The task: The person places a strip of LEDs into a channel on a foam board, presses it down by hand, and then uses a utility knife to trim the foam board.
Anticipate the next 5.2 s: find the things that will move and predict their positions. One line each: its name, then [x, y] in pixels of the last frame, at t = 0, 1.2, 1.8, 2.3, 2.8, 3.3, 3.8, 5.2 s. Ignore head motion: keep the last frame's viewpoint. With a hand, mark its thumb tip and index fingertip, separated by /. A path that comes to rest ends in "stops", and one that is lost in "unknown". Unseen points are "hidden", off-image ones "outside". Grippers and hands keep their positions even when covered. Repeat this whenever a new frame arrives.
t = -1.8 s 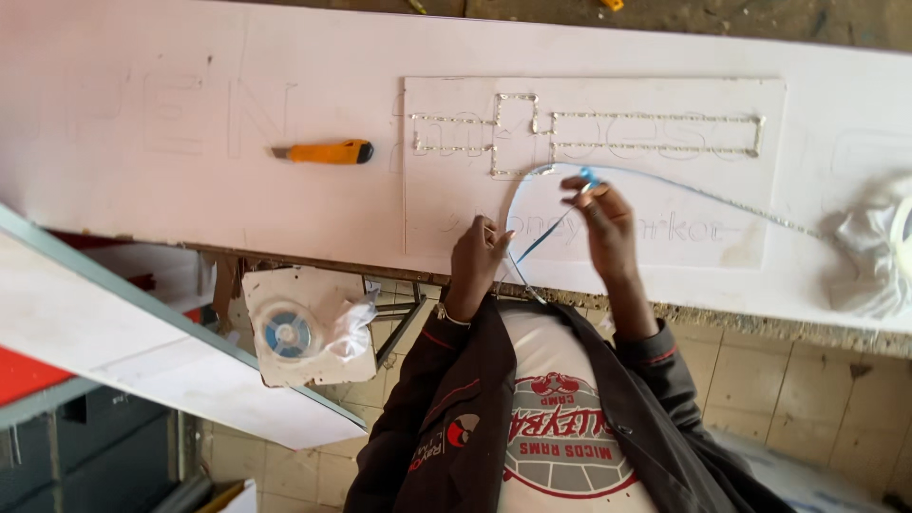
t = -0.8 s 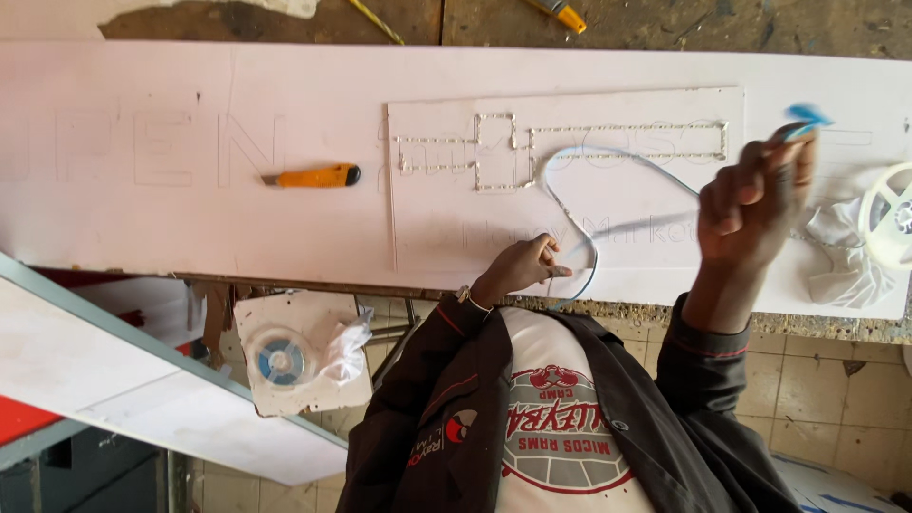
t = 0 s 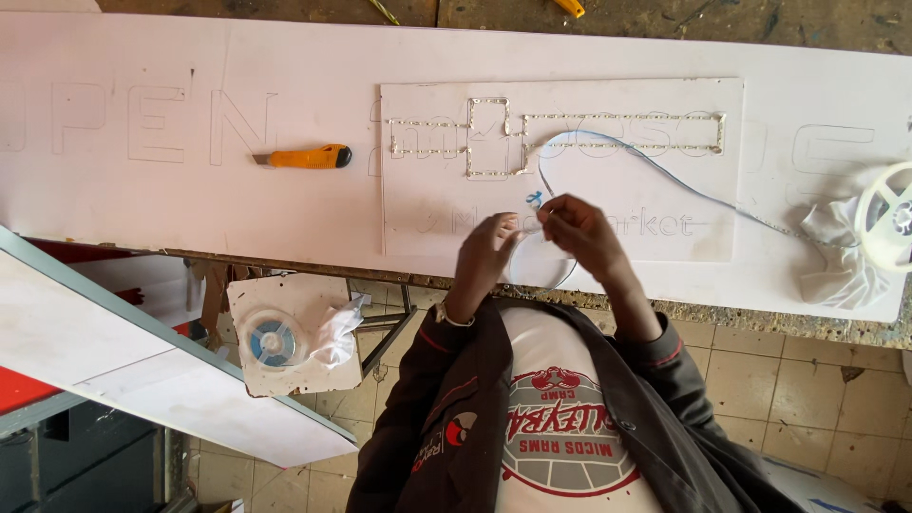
white LED strip: [543, 171] [547, 181] [545, 183] [491, 212] [474, 203] [437, 238] [426, 225] [455, 224]
blue backing tape: [536, 201] [514, 234] [521, 236] [562, 205] [520, 198] [557, 200] [589, 202] [698, 191]
left hand: [522, 234]/[516, 215] [506, 240]/[507, 234] [504, 239]/[502, 240] [324, 231]/[322, 233] [363, 239]/[360, 241] [239, 250]/[235, 250] [292, 231]/[287, 231] [343, 222]/[341, 220]
right hand: [542, 218]/[539, 213] [515, 233]/[515, 230] [520, 235]/[518, 228] [584, 202]/[579, 194] [588, 168]/[610, 135] [484, 244]/[487, 242] [653, 179]/[677, 188] [524, 222]/[523, 229]

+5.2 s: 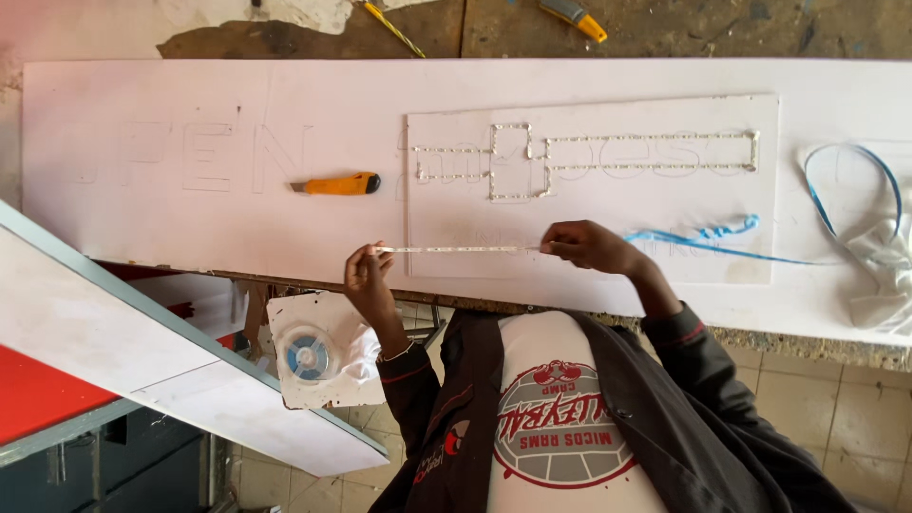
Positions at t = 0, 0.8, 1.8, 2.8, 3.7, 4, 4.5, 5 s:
white LED strip: [477, 249] [544, 253] [544, 253] [563, 253] [575, 253] [579, 253] [586, 252] [595, 253]
left hand: [370, 248]/[368, 246] [438, 250]/[439, 244] [444, 255]/[442, 249] [444, 255]/[439, 250] [444, 256]/[438, 251] [442, 257]/[436, 253] [441, 255]/[438, 253] [458, 254]/[465, 246]
right hand: [545, 247]/[545, 253] [633, 258]/[637, 260] [635, 252]/[648, 259] [666, 257]/[671, 259] [720, 253]/[721, 251] [734, 253]/[734, 251] [756, 251]/[754, 256] [760, 249]/[761, 254]

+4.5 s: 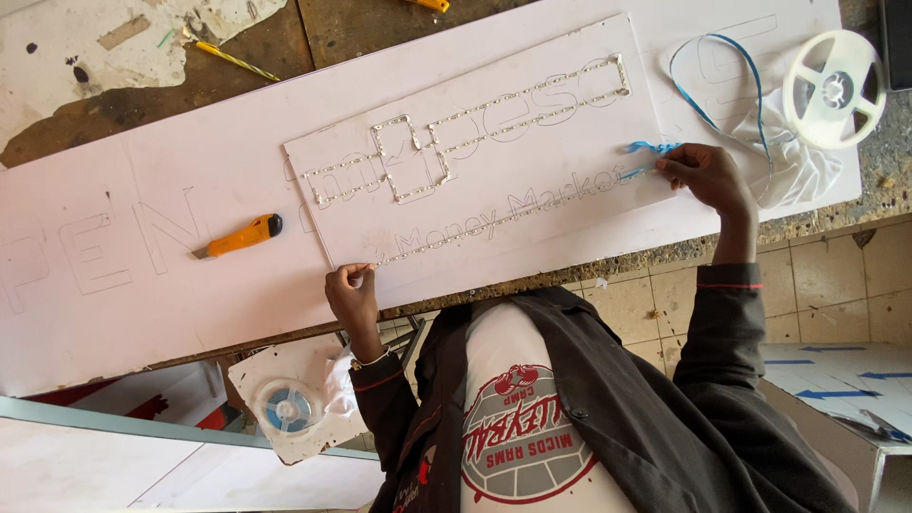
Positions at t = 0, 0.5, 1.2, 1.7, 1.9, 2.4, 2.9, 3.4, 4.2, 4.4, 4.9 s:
white LED strip: [506, 218] [514, 216] [521, 207] [550, 202] [563, 197] [603, 189] [612, 182] [624, 179] [632, 181] [641, 171] [640, 160]
blue backing tape: [648, 148] [648, 148] [648, 148] [648, 148] [648, 148] [648, 148] [672, 148] [771, 126] [771, 126] [771, 126] [727, 124]
left hand: [370, 268]/[366, 268] [385, 262]/[388, 253] [517, 266]/[487, 223] [565, 253]/[539, 203] [583, 248]/[559, 196] [620, 238]/[603, 184] [628, 234]/[615, 183] [620, 226]/[623, 181] [635, 182]/[633, 181] [635, 180]/[632, 178] [637, 176]/[642, 173]
right hand: [658, 164]/[659, 169] [662, 160]/[664, 165] [662, 161]/[664, 160] [665, 162]/[665, 161] [667, 162]/[666, 160] [668, 165]/[667, 164] [692, 153]/[688, 150] [659, 164]/[661, 145] [642, 190]/[643, 177] [669, 160]/[677, 146] [649, 121]/[647, 112]

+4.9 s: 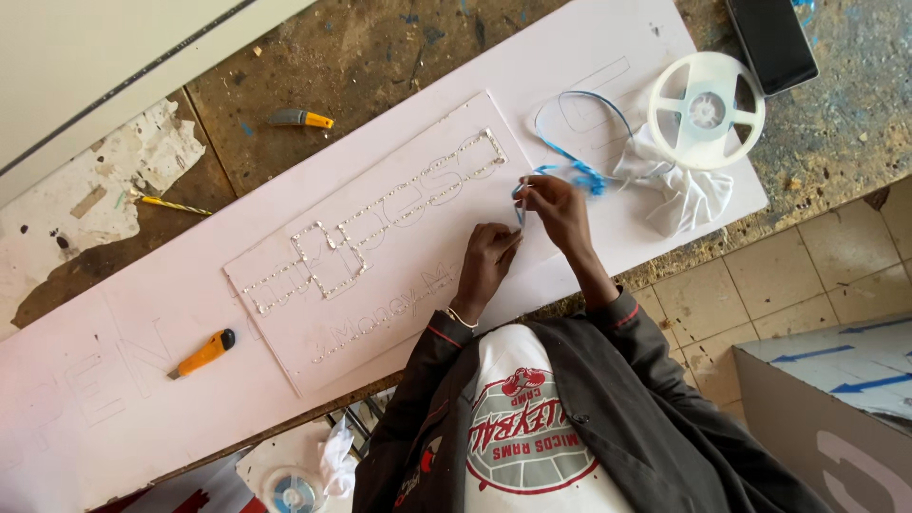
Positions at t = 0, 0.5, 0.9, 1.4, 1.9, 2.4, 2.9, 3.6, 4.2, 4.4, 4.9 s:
white LED strip: [520, 224] [520, 225] [508, 218] [507, 226] [491, 217] [507, 227] [512, 234] [517, 231] stops
blue backing tape: [581, 181] [548, 177] [546, 175] [539, 174] [477, 172] [509, 168] stops
left hand: [520, 239]/[525, 235] [523, 240]/[521, 232] [515, 221]/[507, 218] [500, 220]/[494, 219] [406, 180]/[398, 166] [513, 224]/[515, 224] [513, 232]/[511, 230] [513, 229]/[513, 229] stops
right hand: [519, 188]/[518, 177] [514, 196]/[511, 193] [505, 207]/[515, 191] [512, 237]/[517, 236] [517, 237]/[520, 238] [517, 235]/[520, 235] [513, 237]/[521, 237] [515, 241]/[523, 236] [525, 238]/[530, 231] [525, 237]/[528, 228] [527, 241]/[526, 235]

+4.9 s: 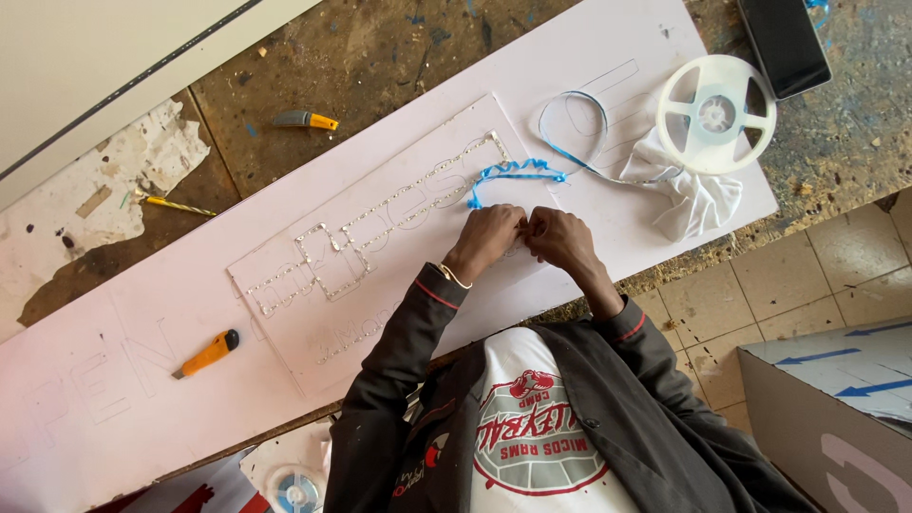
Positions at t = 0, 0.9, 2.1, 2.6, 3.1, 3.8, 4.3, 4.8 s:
white LED strip: [523, 227] [520, 231] [506, 219] [505, 217] [507, 215] [460, 228] [461, 221] [400, 286]
white plastic reel: [715, 114] [715, 114] [715, 114] [715, 114] [715, 114] [715, 114] [699, 108] [476, 220]
blue backing tape: [513, 170] [513, 170] [499, 167] [517, 167] [515, 166] [399, 218] [397, 243] [406, 259]
left hand: [514, 226]/[517, 230] [517, 224]/[510, 226] [486, 209]/[479, 207] [487, 197]/[485, 195] [489, 192]/[481, 202] [388, 227]/[371, 230] [409, 278]/[402, 276] [377, 310]/[379, 281]
right hand: [533, 244]/[531, 238] [526, 246]/[529, 240] [521, 240]/[521, 229] [509, 225]/[522, 221] [514, 228]/[519, 222] [512, 234]/[511, 227] [676, 170]/[711, 161] [530, 237]/[530, 240]

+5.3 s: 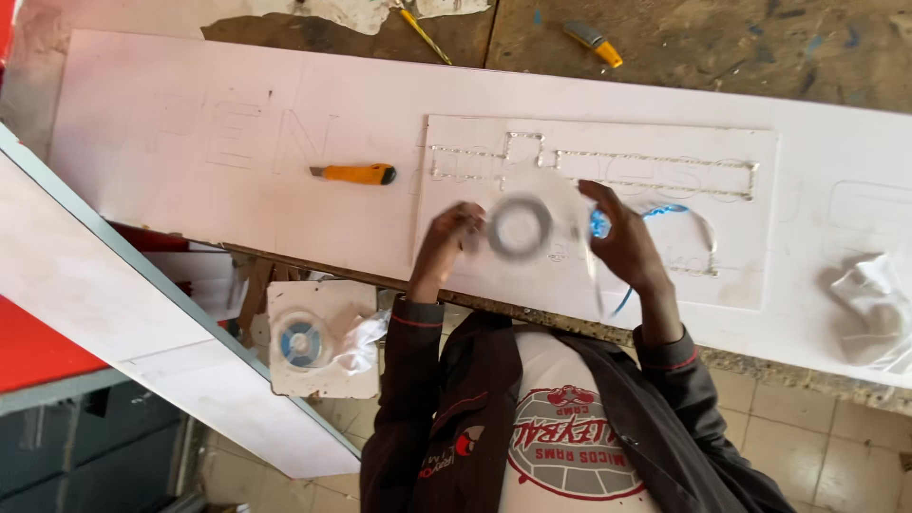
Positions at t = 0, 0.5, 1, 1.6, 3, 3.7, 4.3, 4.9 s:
white LED strip: [691, 214] [654, 203] [689, 202] [634, 206] [693, 234] [694, 229] [679, 233] [674, 239]
white plastic reel: [522, 228] [376, 119] [417, 123] [417, 123] [417, 123] [417, 123] hidden hidden
blue backing tape: [613, 221] [613, 221] [664, 199] [518, 195] [512, 168] stops
left hand: [477, 217]/[484, 211] [354, 141]/[325, 134] [625, 219]/[637, 200] [493, 150]/[509, 145] [682, 235]/[681, 231] [698, 224]/[695, 225] [663, 226]/[656, 226] [650, 233]/[643, 229]
right hand: [594, 238]/[578, 179] [691, 247]/[710, 239] [702, 256]/[728, 248] [717, 261]/[720, 261] [708, 254]/[731, 243] [704, 246]/[714, 242] [717, 254]/[721, 250] [720, 250]/[719, 250]

